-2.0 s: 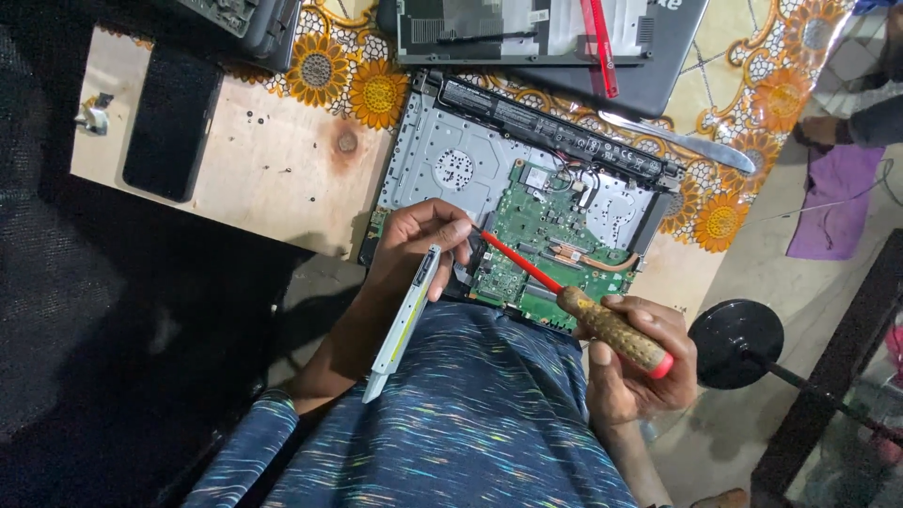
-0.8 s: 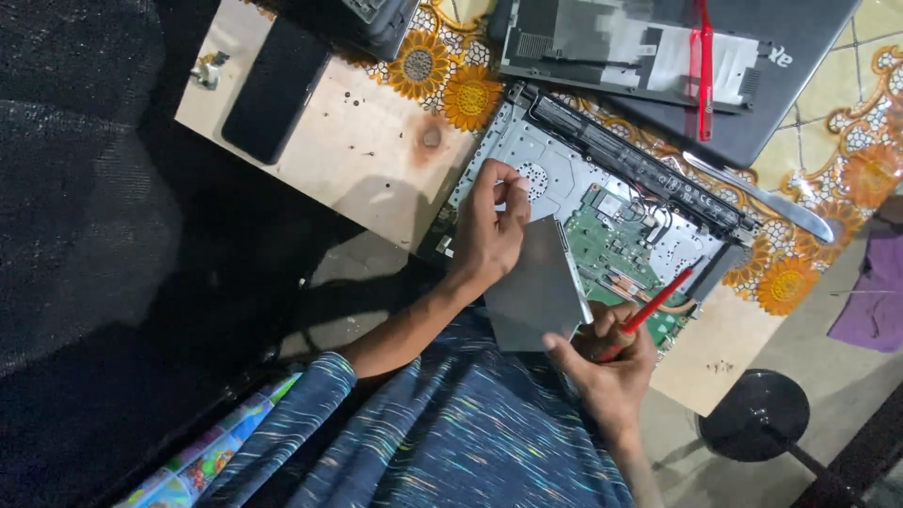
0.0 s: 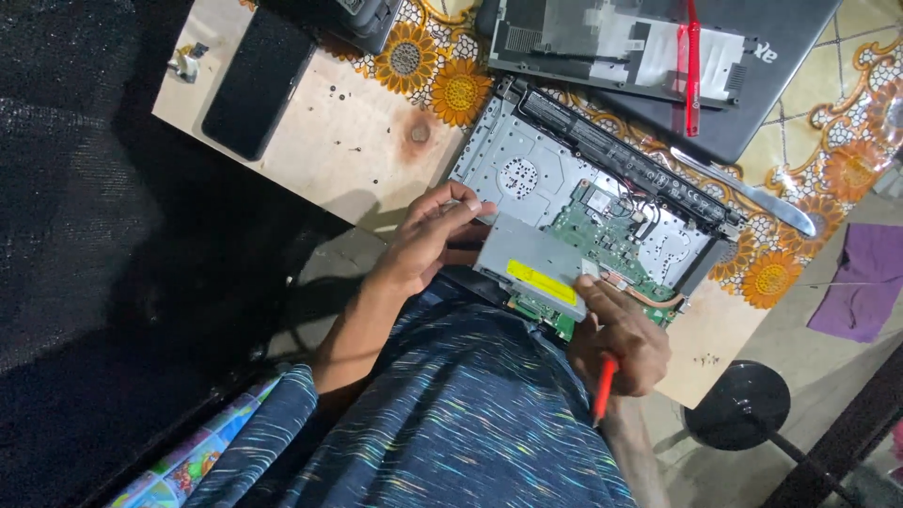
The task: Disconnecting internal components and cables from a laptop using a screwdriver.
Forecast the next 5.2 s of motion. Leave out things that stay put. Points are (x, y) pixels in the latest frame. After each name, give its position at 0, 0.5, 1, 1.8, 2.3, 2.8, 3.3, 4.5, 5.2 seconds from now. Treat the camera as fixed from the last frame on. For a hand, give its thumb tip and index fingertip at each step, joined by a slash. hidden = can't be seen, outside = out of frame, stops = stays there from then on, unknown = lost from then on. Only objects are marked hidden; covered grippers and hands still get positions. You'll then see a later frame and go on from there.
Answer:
grey optical drive with yellow label: (538, 268) (500, 231) (423, 105) (424, 84) (434, 81) stops
red screwdriver with tan grip: (610, 364) (571, 337) (643, 336) (687, 312) (668, 309) (658, 310) stops
left hand: (480, 204)/(481, 207) (468, 204)/(467, 205) (390, 102)/(382, 108) (423, 118)/(415, 113) (418, 115)/(416, 114) (421, 114)/(422, 116) (425, 124)/(425, 123) (444, 148)/(450, 147) (552, 177)/(553, 180)
right hand: (587, 306)/(592, 337) (543, 271)/(555, 301) (610, 292)/(626, 308) (659, 297)/(674, 298) (645, 292)/(656, 293) (632, 294)/(642, 295) stops

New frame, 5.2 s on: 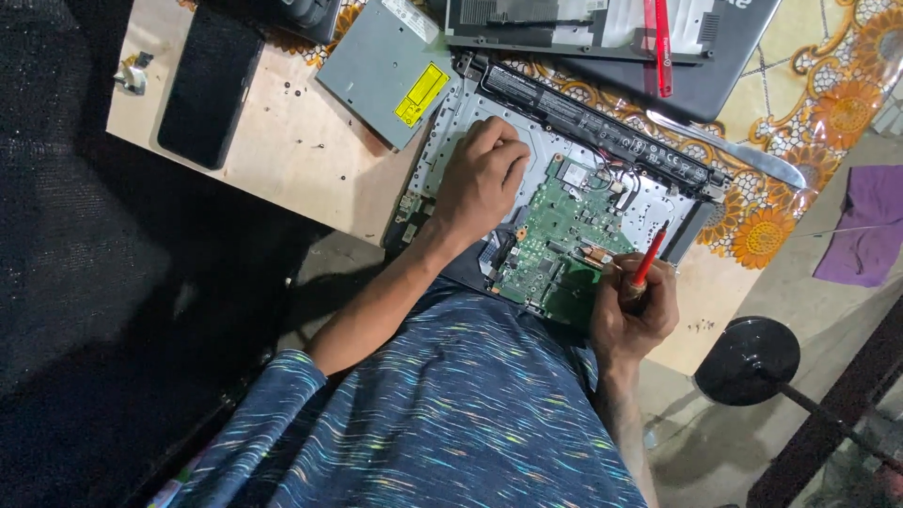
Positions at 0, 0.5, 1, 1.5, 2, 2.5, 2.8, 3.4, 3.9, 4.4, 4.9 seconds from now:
red screwdriver with tan grip: (639, 281) (642, 279) (758, 238) (813, 96) (804, 95) (806, 96) (808, 90) (808, 100) stops
red toothbrush: (662, 38) (662, 38) (662, 38) (662, 38) (662, 38) (662, 38) (662, 38) (650, 6) outside outside outside
left hand: (522, 156)/(525, 158) (515, 160)/(521, 159) (491, 216)/(495, 207) (502, 236)/(508, 226) (445, 191)/(448, 180) (405, 175)/(403, 164) (439, 200)/(441, 190) (478, 235)/(480, 225) (486, 231)/(488, 221) stops
right hand: (612, 266)/(621, 268) (616, 264)/(625, 262) (744, 252)/(764, 225) (814, 114)/(816, 96) (798, 95)/(804, 91) (802, 113)/(796, 100) (787, 96)/(820, 81) (645, 51)/(666, 19) (689, 57)/(678, 20) (665, 46)/(681, 20) (686, 48)/(690, 28)

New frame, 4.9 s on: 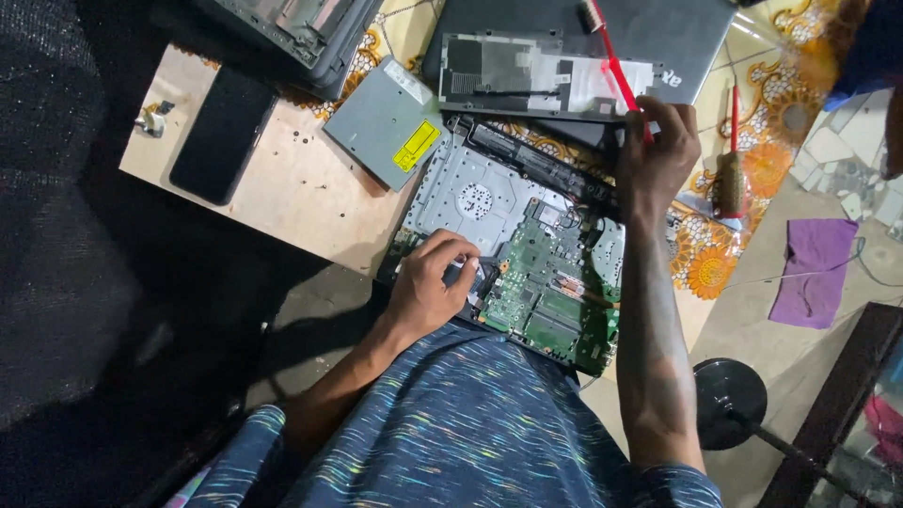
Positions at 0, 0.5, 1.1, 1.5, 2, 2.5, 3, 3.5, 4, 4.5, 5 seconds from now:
red toothbrush: (615, 66) (611, 66) (633, 99) stops
left hand: (472, 261)/(480, 256) (478, 266)/(480, 256) (482, 247)/(484, 237) (507, 199)/(508, 193) (511, 195)/(508, 198) (499, 206)/(506, 203) (509, 239)/(514, 238) (545, 235)/(557, 233) (501, 205)/(508, 210) (465, 206)/(468, 201) (465, 210)/(468, 210)
right hand: (635, 114)/(637, 99) (632, 101)/(627, 91) (648, 183)/(653, 175) (664, 255)/(669, 250) (643, 247)/(650, 237) (661, 268)/(667, 254) stops

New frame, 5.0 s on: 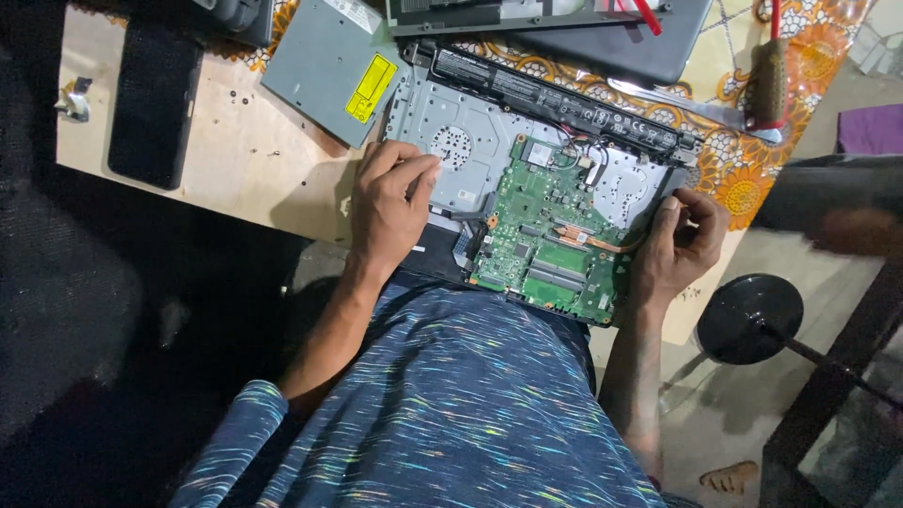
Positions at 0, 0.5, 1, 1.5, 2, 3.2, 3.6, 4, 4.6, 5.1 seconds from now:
red toothbrush: (648, 16) (648, 16) (648, 16) outside hidden (665, 260) (747, 186) (717, 63) (711, 36) (689, 53)
left hand: (433, 165)/(437, 163) (438, 177)/(446, 172) outside/(550, 498) outside outside (513, 294)/(549, 266) (506, 287)/(557, 262) (517, 295)/(547, 269) (388, 173)/(386, 157) (327, 137)/(311, 127)
right hand: (676, 198)/(682, 193) (676, 198)/(682, 193) (716, 133)/(718, 122) (622, 16)/outside unknown

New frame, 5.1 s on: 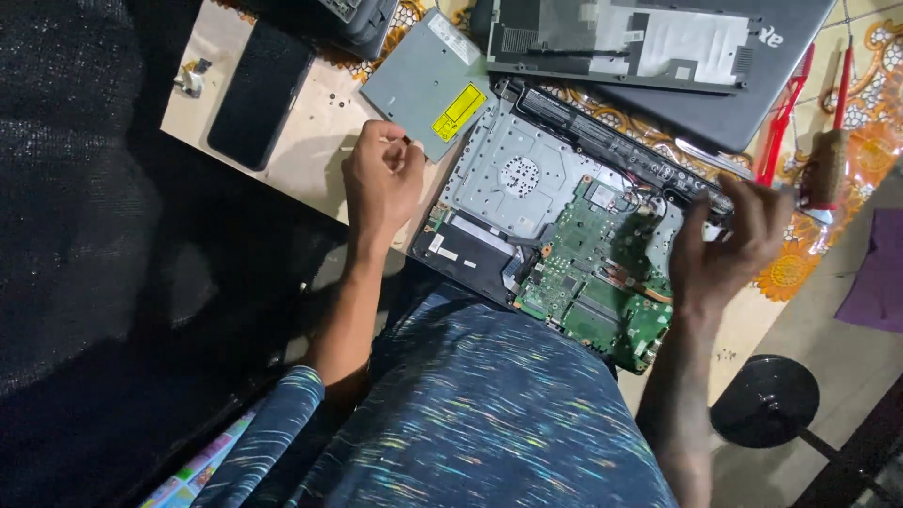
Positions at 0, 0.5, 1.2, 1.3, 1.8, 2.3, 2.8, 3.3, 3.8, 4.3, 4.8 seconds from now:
grey optical drive with yellow label: (427, 85) (426, 84) (422, 79) (421, 82) (411, 99) (411, 104) (415, 119) (444, 153) (478, 203) (484, 236) (493, 259)
red screwdriver with tan grip: (834, 135) (834, 135) (844, 133) (880, 138) (679, 226) (652, 221) (652, 222) (684, 248) (736, 298) (737, 314) (744, 322)
left hand: (416, 145)/(403, 135) (425, 143)/(395, 132) (418, 133)/(397, 107) (416, 135)/(396, 108) (395, 156)/(370, 121) (367, 149)/(355, 117) (346, 148)/(359, 123) (349, 149)/(404, 119) (451, 204)/(458, 195) (459, 227)/(472, 199) (474, 244)/(486, 197)
right hand: (712, 192)/(719, 176) (754, 242)/(765, 239) (822, 182)/(836, 188) (845, 195)/(852, 196) (725, 268)/(758, 255) (694, 258)/(726, 238) (691, 257)/(721, 237) (737, 290)/(761, 274) (815, 354)/(824, 317) (822, 370)/(830, 324) (829, 377)/(838, 328)

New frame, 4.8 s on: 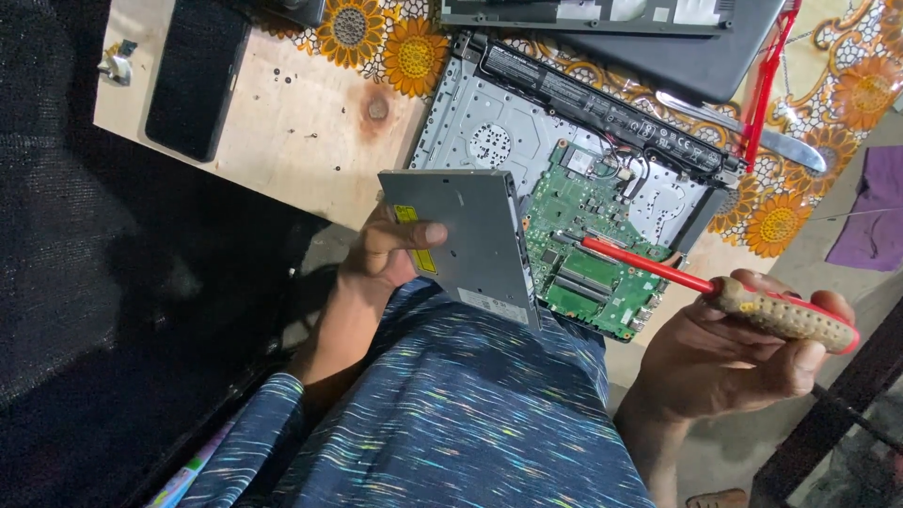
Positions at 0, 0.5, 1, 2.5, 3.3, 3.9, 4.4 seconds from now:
grey optical drive with yellow label: (463, 244) (485, 271) (510, 299) (546, 349) (544, 353) (539, 313) (526, 304)
red screwdriver with tan grip: (728, 294) (749, 308) (727, 314) (717, 327) (716, 327) (733, 324) (769, 321)
left hand: (440, 231)/(451, 177) (474, 281)/(497, 258) (486, 308)/(522, 288) (535, 368)/(524, 317) (538, 373)/(516, 326) (535, 317)/(523, 276) (491, 293)/(511, 268)
right hand: (817, 348)/(827, 293) (832, 354)/(833, 309) (815, 353)/(811, 304) (813, 351)/(798, 293) (806, 348)/(797, 290) (821, 347)/(807, 300) (838, 349)/(835, 310)

